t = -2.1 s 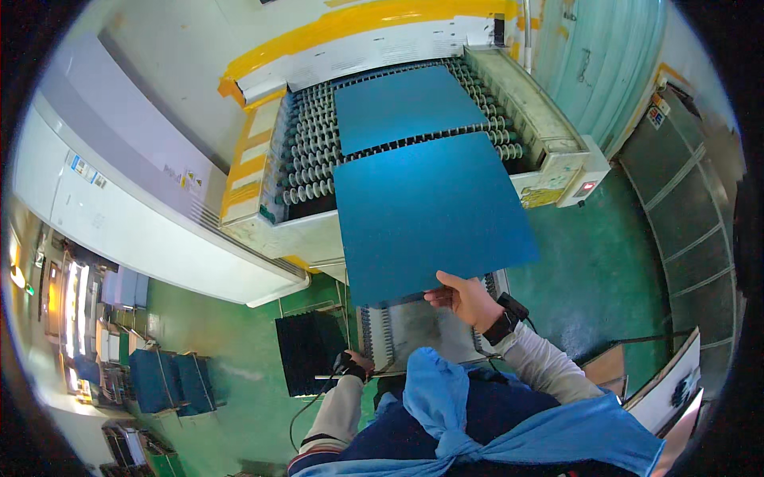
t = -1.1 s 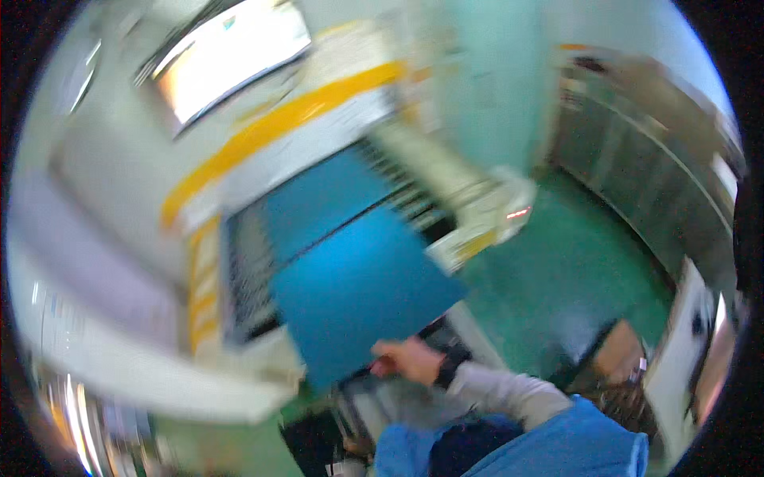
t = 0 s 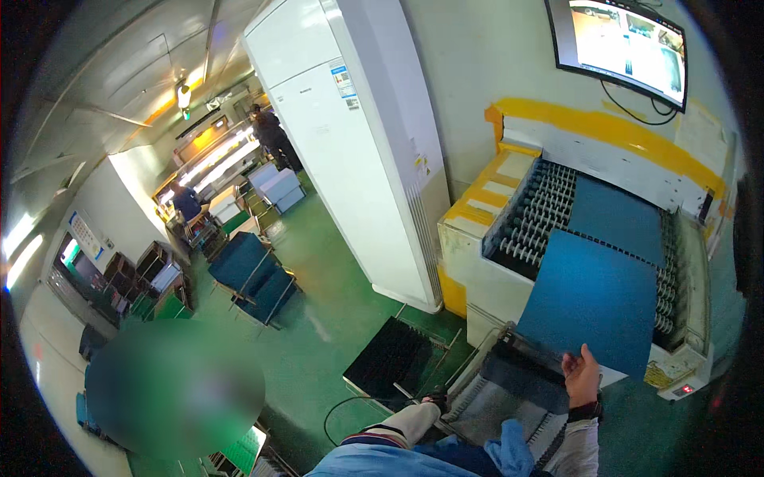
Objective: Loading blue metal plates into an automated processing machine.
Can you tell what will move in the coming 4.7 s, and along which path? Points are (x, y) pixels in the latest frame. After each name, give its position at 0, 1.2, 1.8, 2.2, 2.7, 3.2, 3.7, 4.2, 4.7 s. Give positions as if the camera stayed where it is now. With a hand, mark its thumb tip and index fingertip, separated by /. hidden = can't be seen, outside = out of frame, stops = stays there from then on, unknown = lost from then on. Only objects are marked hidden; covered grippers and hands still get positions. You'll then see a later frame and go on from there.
blue metal plate: (593, 298) (592, 288) (593, 286) (591, 284) (597, 280) (600, 271) (605, 272) (611, 267) (603, 249)
left hand: (441, 389)/(444, 390) (435, 407)/(437, 406) (445, 404)/(446, 403) (441, 402)/(441, 402) (433, 405)/(434, 406) (428, 402)/(427, 399) (445, 407)/(440, 403) (440, 405)/(432, 401) (430, 404)/(424, 400)
right hand: (588, 345)/(580, 354) (590, 332)/(582, 336) (592, 327)/(583, 331) (591, 324)/(582, 327) (591, 321)/(585, 326) (597, 312)/(587, 318) (599, 313)/(589, 317) (589, 305)/(593, 303) (580, 301)/(591, 285)

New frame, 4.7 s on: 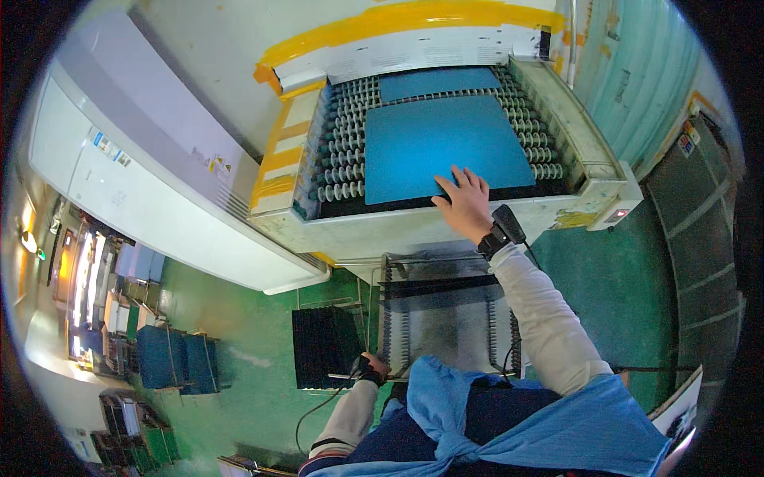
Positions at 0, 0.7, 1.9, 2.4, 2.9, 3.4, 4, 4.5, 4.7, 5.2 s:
blue metal plate: hidden hidden (455, 281) (447, 279) (439, 286) (438, 232) (450, 251) (439, 252) (441, 252) (440, 263)
left hand: (380, 364)/(372, 364) (384, 366)/(372, 361) (394, 360)/(387, 354) (390, 352)/(385, 351) (391, 352)/(383, 355) (374, 334)/(381, 332) (370, 334)/(394, 321) (383, 331)/(395, 316) (387, 332)/(397, 316) (366, 333)/(381, 319)
right hand: (438, 201)/(441, 178) (433, 306)/(431, 291) (464, 293)/(465, 289) (461, 292)/(462, 287) (461, 279)/(466, 273) (523, 237)/(519, 231) (525, 265)/(514, 270) (516, 270)/(504, 275) (510, 278)/(500, 280) (512, 271)/(508, 267)

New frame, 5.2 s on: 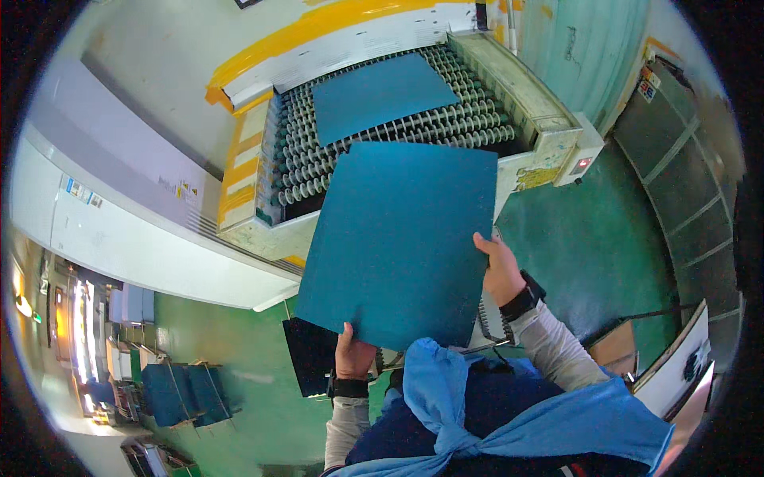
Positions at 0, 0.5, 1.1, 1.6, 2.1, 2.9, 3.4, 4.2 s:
blue metal plate: (403, 241) (450, 176) (440, 170) (433, 166) (428, 159) (428, 150) (426, 144) (416, 142)
blue metal plate: hidden (362, 272) (363, 275) (359, 275) (356, 274) (356, 273) (328, 292) (263, 297)
left hand: (346, 324)/(359, 308) (334, 333)/(338, 319) (336, 337)/(342, 325) (329, 340)/(338, 328) (330, 341)/(338, 329) (331, 343)/(337, 333) (310, 371)/(320, 360) (267, 389)/(273, 378)
right hand: (477, 235)/(473, 233) (484, 215)/(482, 218) (470, 205)/(467, 208) (461, 201)/(459, 203) (455, 193)/(451, 197) (452, 182)/(450, 185) (454, 173)/(451, 176) (439, 178)/(436, 187)

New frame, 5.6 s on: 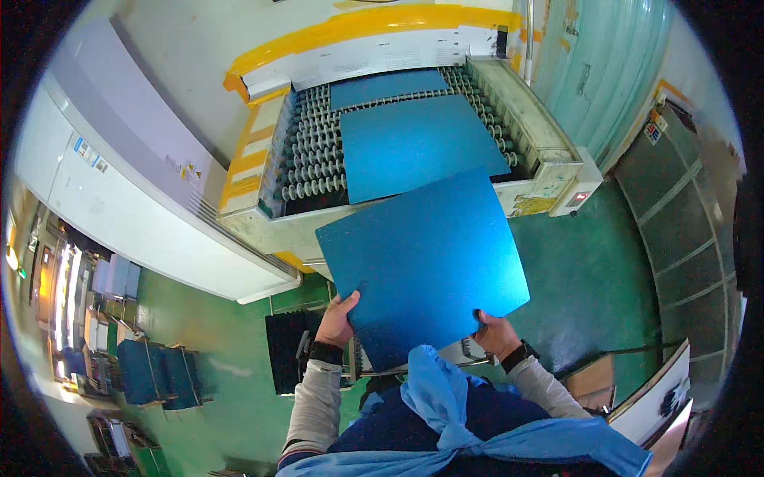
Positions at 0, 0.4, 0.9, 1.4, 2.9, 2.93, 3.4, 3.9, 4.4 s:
blue metal plate: (424, 265) (427, 259) (422, 258) (421, 253) (422, 239) (423, 238) (417, 231) (425, 221) (422, 213)
left hand: (356, 293)/(362, 286) (365, 338)/(371, 331) (352, 330)/(360, 327) (358, 359)/(342, 350) (358, 358)/(346, 354) (358, 356)/(345, 352) (358, 362)/(344, 358) (362, 358)/(343, 351) (361, 354)/(338, 348)
right hand: (480, 315)/(475, 303) (477, 308)/(471, 298) (440, 331)/(428, 332) (436, 324)/(425, 331) (432, 301)/(422, 311) (433, 300)/(423, 310) (427, 293)/(423, 298) (433, 281)/(428, 288) (433, 268)/(427, 276)

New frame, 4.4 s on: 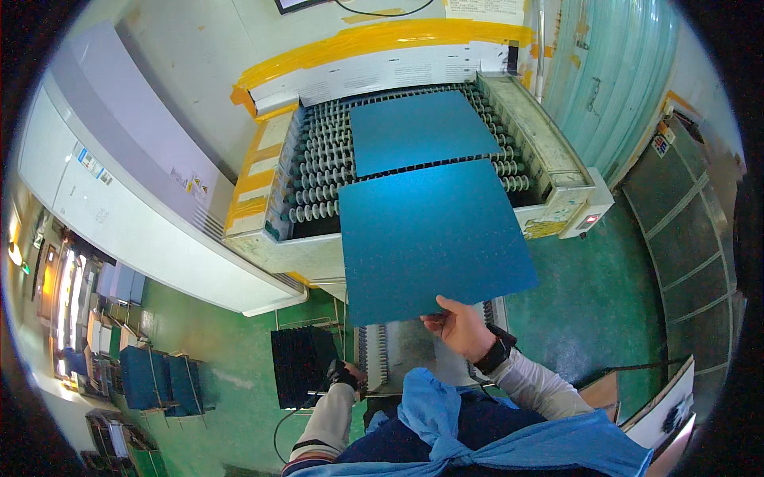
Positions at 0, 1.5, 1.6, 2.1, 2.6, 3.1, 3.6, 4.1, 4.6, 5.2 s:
blue metal plate: (433, 240) (430, 222) (433, 221) (421, 218) (429, 210) (430, 203) (431, 199) (416, 194) (433, 191) (428, 188)
right hand: (443, 296)/(437, 304) (436, 274)/(432, 283) (439, 271)/(435, 280) (429, 267)/(424, 275) (435, 258)/(432, 265) (435, 250)/(434, 257) (434, 245)/(434, 251) (422, 241)/(420, 246) (435, 237)/(435, 241) (431, 232)/(427, 236)

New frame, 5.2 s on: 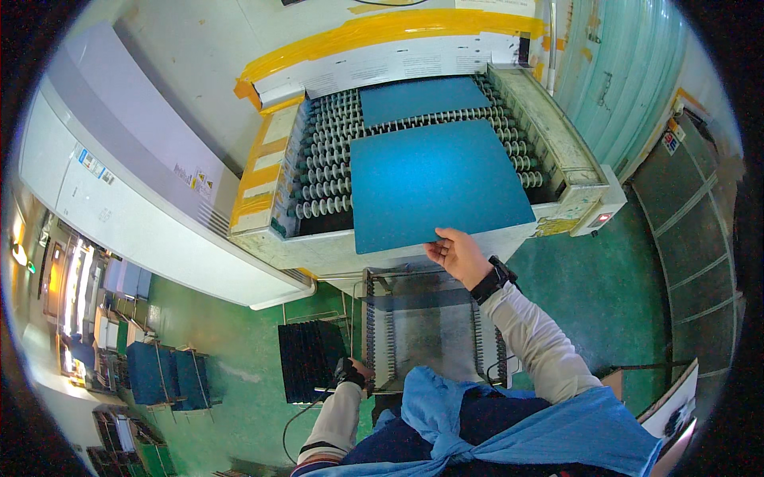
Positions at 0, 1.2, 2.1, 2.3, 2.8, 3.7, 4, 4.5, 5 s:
blue metal plate: (438, 184) (419, 168) stops
left hand: (371, 372)/(357, 370) (371, 374)/(355, 369) (381, 374)/(368, 360) (386, 368)/(375, 357) (384, 364)/(377, 362) (367, 363)/(370, 362) (384, 361)/(378, 357) (387, 367)/(378, 362) (384, 350)/(383, 355)
right hand: (441, 229)/(437, 233) (437, 307)/(442, 295) (446, 297)/(452, 290) (451, 294)/(459, 288) (450, 290)/(455, 282) (434, 293)/(435, 284) (454, 287)/(457, 280) stops

